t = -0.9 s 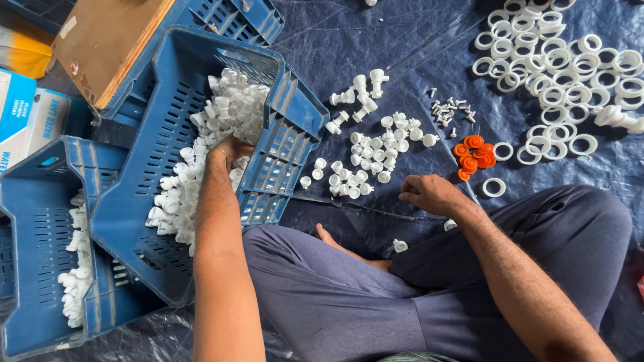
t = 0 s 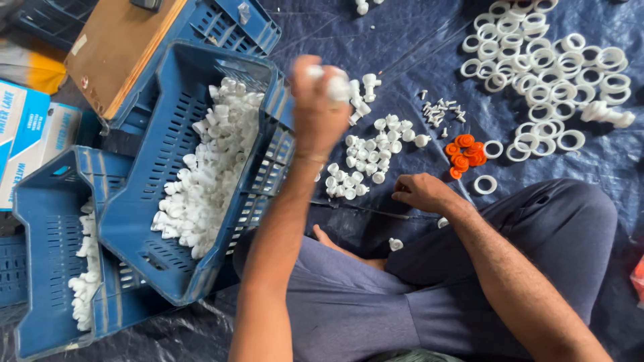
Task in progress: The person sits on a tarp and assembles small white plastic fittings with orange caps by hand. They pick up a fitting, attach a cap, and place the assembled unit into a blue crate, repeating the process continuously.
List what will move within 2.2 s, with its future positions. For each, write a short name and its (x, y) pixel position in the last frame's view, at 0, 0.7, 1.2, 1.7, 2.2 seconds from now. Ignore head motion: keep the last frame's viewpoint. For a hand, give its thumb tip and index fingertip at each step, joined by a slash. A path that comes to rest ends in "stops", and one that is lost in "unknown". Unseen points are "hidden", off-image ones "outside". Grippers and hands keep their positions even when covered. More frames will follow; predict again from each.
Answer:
handful of white plastic tap fittings: (331, 83) (344, 112) (339, 125) stops
small white cup-shaped fitting: hidden hidden (391, 192) (362, 171) (374, 175)
left hand: (333, 97)/(325, 75) (350, 114)/(330, 103) (382, 198)/(382, 184) (374, 173)/(368, 161) (387, 182)/(377, 169)
right hand: (395, 196)/(399, 190) (399, 196)/(402, 190) (388, 188)/(387, 190) (456, 141)/(459, 133) (463, 133)/(464, 125)

